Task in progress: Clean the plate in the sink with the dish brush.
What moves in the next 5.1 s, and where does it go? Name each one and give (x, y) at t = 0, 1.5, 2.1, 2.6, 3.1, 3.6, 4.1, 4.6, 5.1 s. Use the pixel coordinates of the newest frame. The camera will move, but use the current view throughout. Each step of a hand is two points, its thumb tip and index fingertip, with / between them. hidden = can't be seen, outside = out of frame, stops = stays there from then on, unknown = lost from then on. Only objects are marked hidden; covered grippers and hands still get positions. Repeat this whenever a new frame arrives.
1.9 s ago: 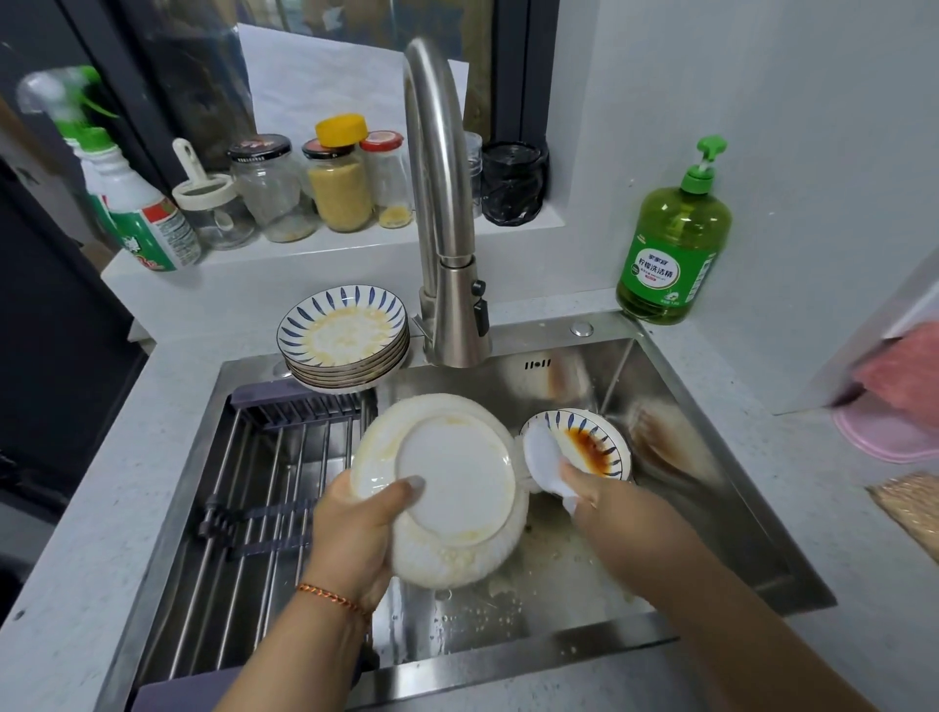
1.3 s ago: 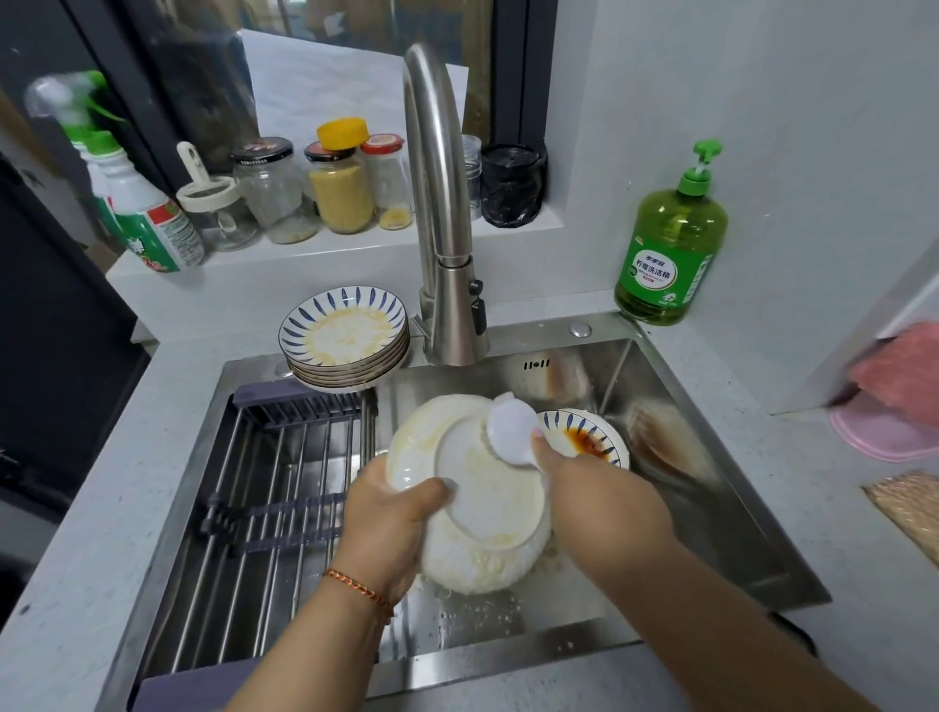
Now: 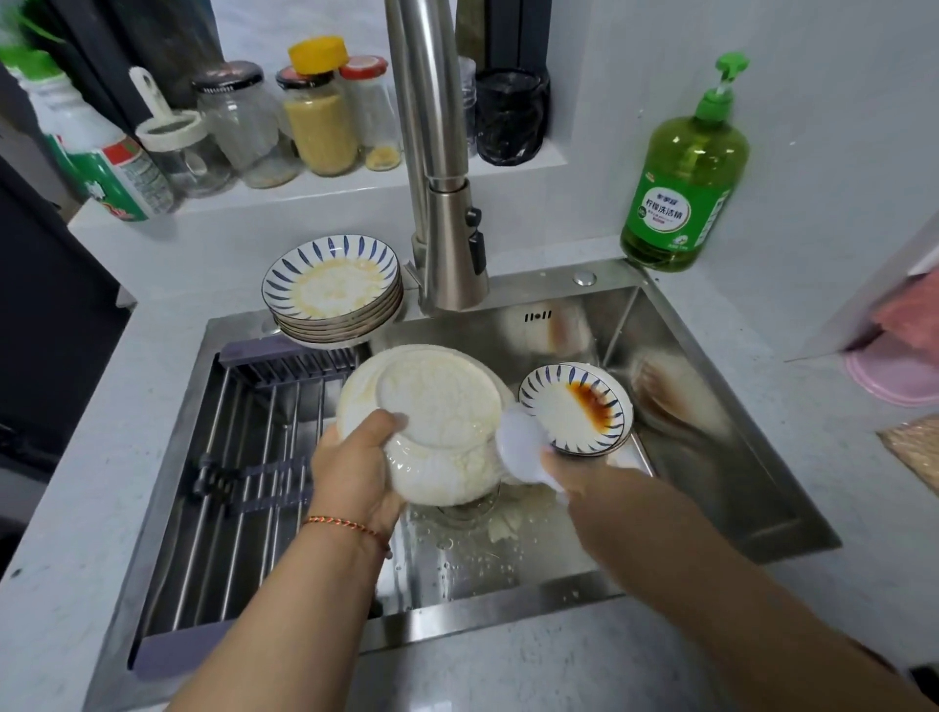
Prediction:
white dish brush with grey handle: (527, 449) (544, 461) (557, 463) (586, 466) (631, 456) (652, 442) (654, 411) (609, 413) (567, 440)
white plate with dark rim: (425, 423) (316, 261) (330, 269) stops
blue-striped plate: (575, 408) (575, 408) (575, 408) (575, 408) (575, 408) (582, 393) (577, 406) (579, 411) (531, 402)
left hand: (407, 421)/(390, 402) (335, 296)/(327, 288) (311, 330)/(334, 314) (342, 322)/(334, 287) (530, 446)/(527, 453) (550, 415)/(546, 424) (546, 452)/(555, 440) (499, 411)/(532, 427) (438, 399)/(481, 403)
right hand: (574, 476)/(534, 429) (569, 479)/(553, 438) (577, 486)/(559, 441) (612, 492)/(591, 453) (654, 478)/(635, 435) (684, 464)/(653, 423) (685, 434)/(665, 402) (650, 439)/(631, 429) (612, 448)/(598, 444)

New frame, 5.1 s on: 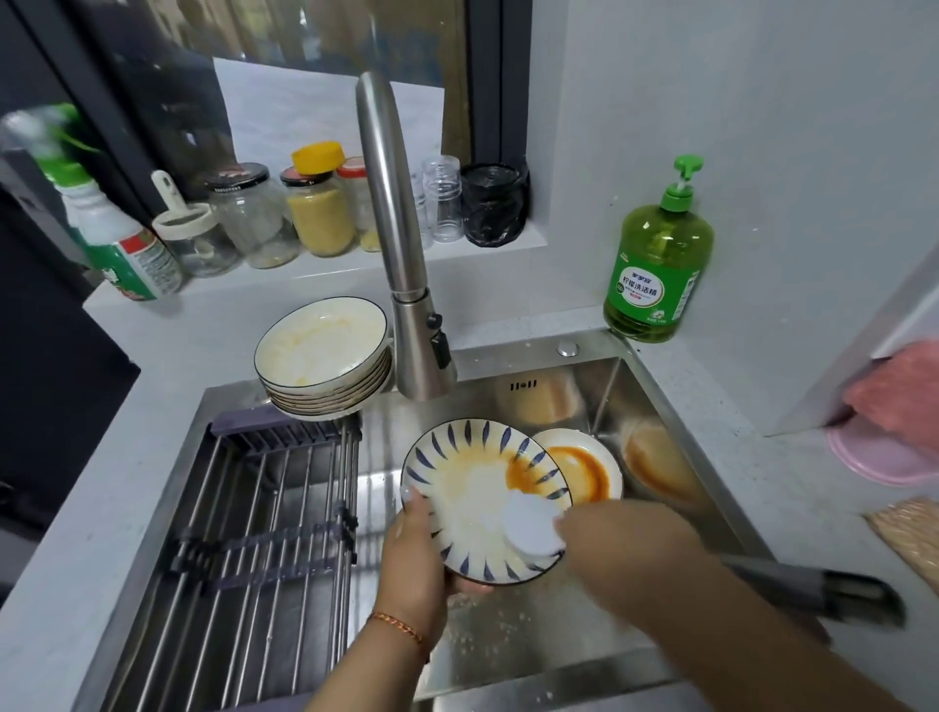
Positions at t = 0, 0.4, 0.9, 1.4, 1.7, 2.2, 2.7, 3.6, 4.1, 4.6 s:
white dish brush with grey handle: (537, 526) (457, 496) (509, 475) (524, 538) (440, 482) (442, 457) (465, 547) (533, 464) (568, 476) (544, 464)
blue-striped plate: (486, 499) (487, 528) (477, 544) (448, 544) (459, 544) (449, 530) (418, 506) (443, 515) (469, 528) (473, 544)
left hand: (411, 480)/(456, 482) (418, 496)/(469, 502) (400, 496)/(440, 489) (375, 497)/(414, 490) (397, 488)/(435, 481) (391, 483)/(426, 476) (354, 466)/(389, 464) (379, 481)/(406, 481) (409, 505)/(420, 515) (468, 565)/(457, 531)
right hand: (580, 537)/(568, 530) (502, 514)/(487, 496) (545, 498)/(553, 492) (564, 545)/(567, 544) (491, 509)/(476, 482) (499, 490)/(470, 450) (534, 546)/(498, 536) (564, 493)/(550, 474) (541, 537)/(541, 526) (528, 480)/(522, 514)

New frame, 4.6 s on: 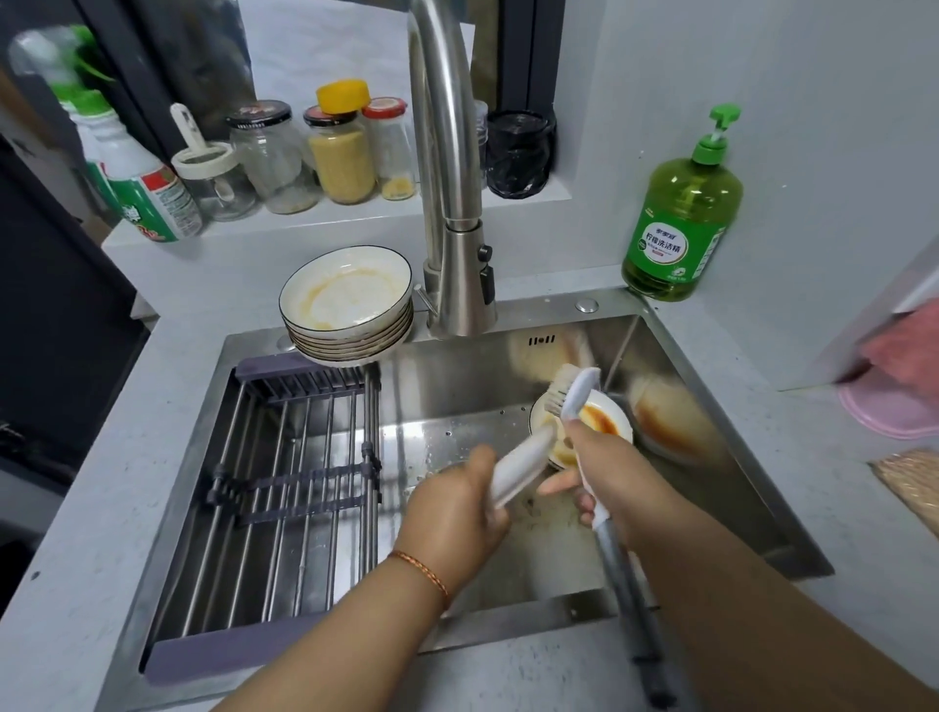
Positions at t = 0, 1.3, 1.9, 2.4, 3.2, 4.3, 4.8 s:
white dish brush with grey handle: (575, 404) (539, 399) (576, 457) (581, 399) (558, 413) (592, 417) (573, 416)
blue-striped plate: (516, 468) (491, 478) (471, 452) (508, 499) (485, 486) (513, 491) (487, 483)
left hand: (501, 496)/(491, 465) (490, 474)/(470, 452) (470, 450)/(432, 425) (501, 498)/(486, 454) (493, 483)/(470, 454) (499, 484)/(498, 446) (494, 492)/(471, 462)
right hand: (560, 418)/(552, 451) (565, 415)/(556, 410) (543, 465)/(538, 476) (553, 478)/(555, 428) (582, 439)/(567, 431) (555, 459)/(564, 439) (593, 446)/(576, 429)

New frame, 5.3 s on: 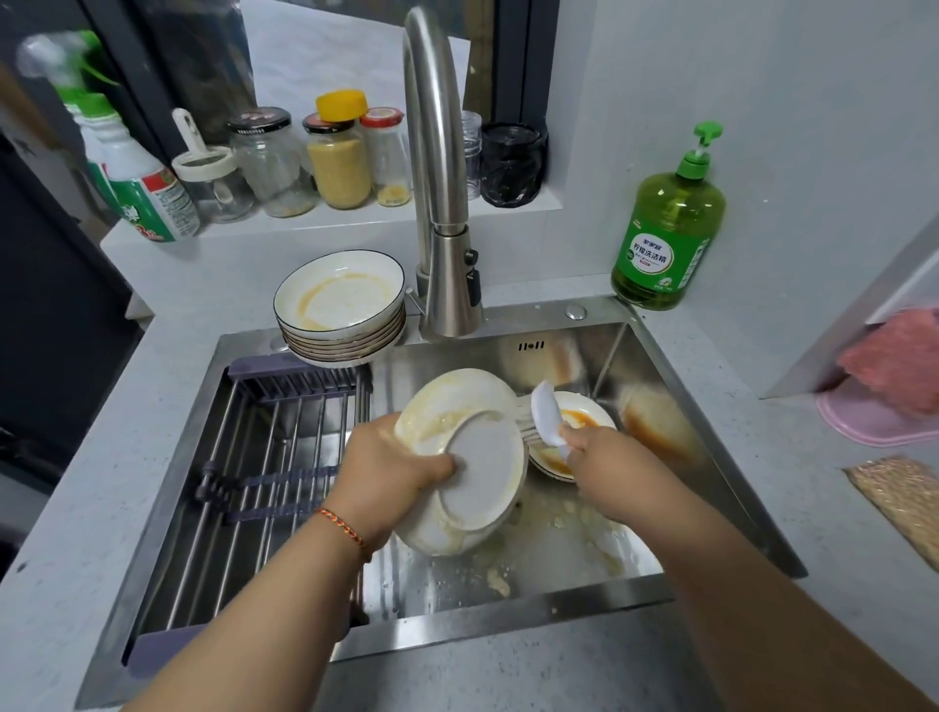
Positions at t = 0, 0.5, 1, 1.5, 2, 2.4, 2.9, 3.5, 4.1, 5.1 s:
white dish brush with grey handle: (549, 417) (547, 449) (486, 461) (514, 453) (513, 427) (482, 461) (491, 445) (492, 449) (553, 421) (508, 428)
blue-striped plate: (461, 461) (438, 443) (452, 463) (444, 456) (450, 459) (429, 450) (427, 446) (438, 453) (461, 467) (478, 446)
left hand: (467, 472)/(447, 441) (431, 443)/(416, 415) (440, 457)/(435, 434) (440, 451)/(429, 424) (441, 453)/(432, 422) (413, 445)/(409, 420) (416, 441)/(405, 419) (428, 450)/(415, 426) (435, 469)/(441, 452) (426, 477)/(454, 448)
right hand: (575, 447)/(559, 434) (575, 478)/(557, 463) (539, 503)/(500, 434) (556, 480)/(526, 445) (562, 455)/(535, 420) (535, 501)/(490, 439) (504, 480)/(496, 440) (516, 461)/(517, 450) (495, 448)/(520, 470) (516, 483)/(522, 433)

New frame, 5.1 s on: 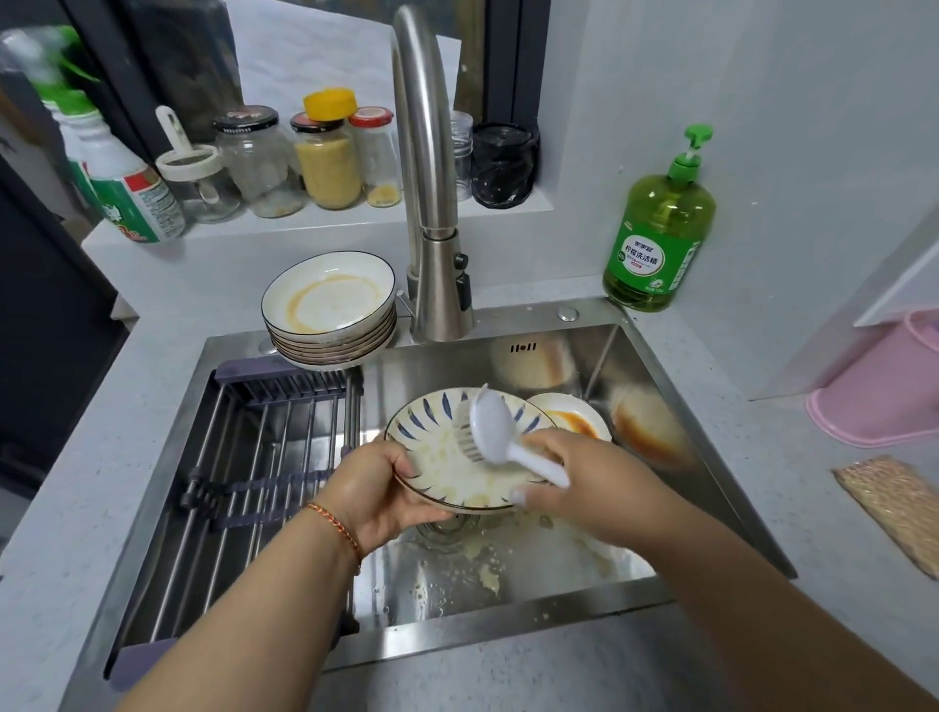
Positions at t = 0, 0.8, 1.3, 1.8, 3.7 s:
white dish brush with grey handle: (499, 433) (481, 415) (531, 408) (503, 439) (621, 452)
blue-striped plate: (469, 451) (474, 471) (323, 389) (319, 301) (330, 292)
left hand: (416, 483)/(445, 453) (404, 415)/(436, 423) (240, 382)/(275, 385) (284, 319)/(291, 328) (526, 466)/(521, 470)
right hand: (507, 489)/(513, 438) (524, 446)/(502, 417) (560, 437)/(538, 399) (537, 464)/(517, 451) (654, 490)/(662, 491)

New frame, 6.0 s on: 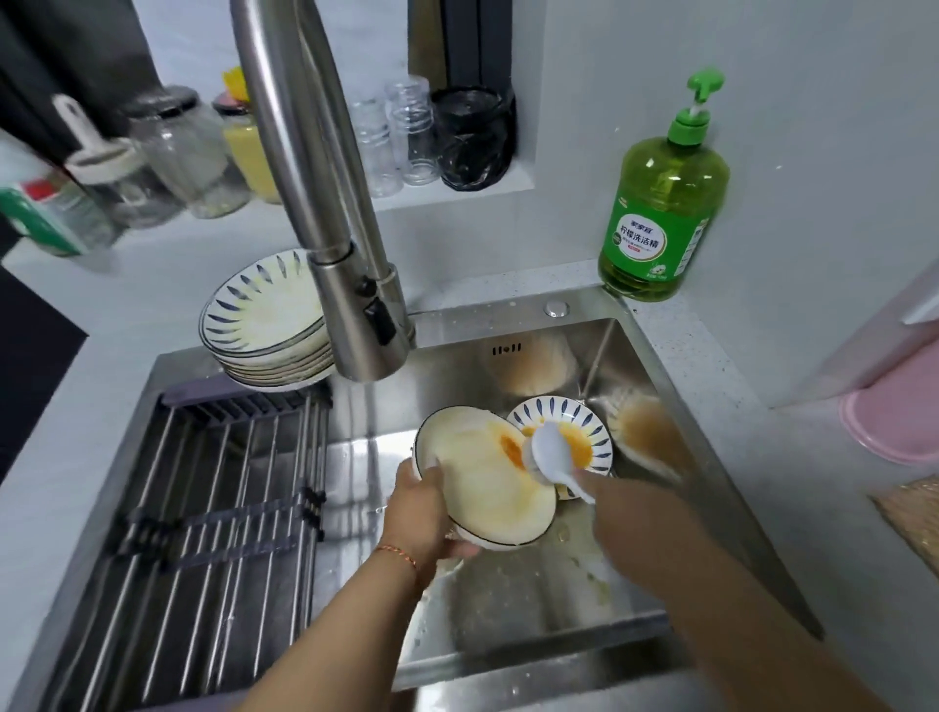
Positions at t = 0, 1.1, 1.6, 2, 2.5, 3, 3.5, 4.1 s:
white dish brush with grey handle: (555, 455) (456, 484) (413, 496) (415, 508) (463, 532) (417, 556) (414, 484) (448, 473)
white sauce-stained plate with dark rim: (484, 477) (437, 523) (433, 499) (452, 496) (449, 525) (436, 537) (443, 548) (445, 543)
left hand: (434, 456)/(440, 458) (354, 491)/(389, 488) (346, 471)/(390, 470) (350, 477)/(403, 474) (356, 481)/(400, 489) (355, 493)/(390, 499) (376, 490)/(401, 499) (376, 482)/(404, 491)
right hand: (585, 511)/(569, 489) (476, 489)/(497, 493) (455, 514)/(450, 502) (466, 559)/(434, 511) (514, 543)/(498, 527) (484, 570)/(437, 550) (464, 518)/(430, 489) (490, 507)/(454, 479)

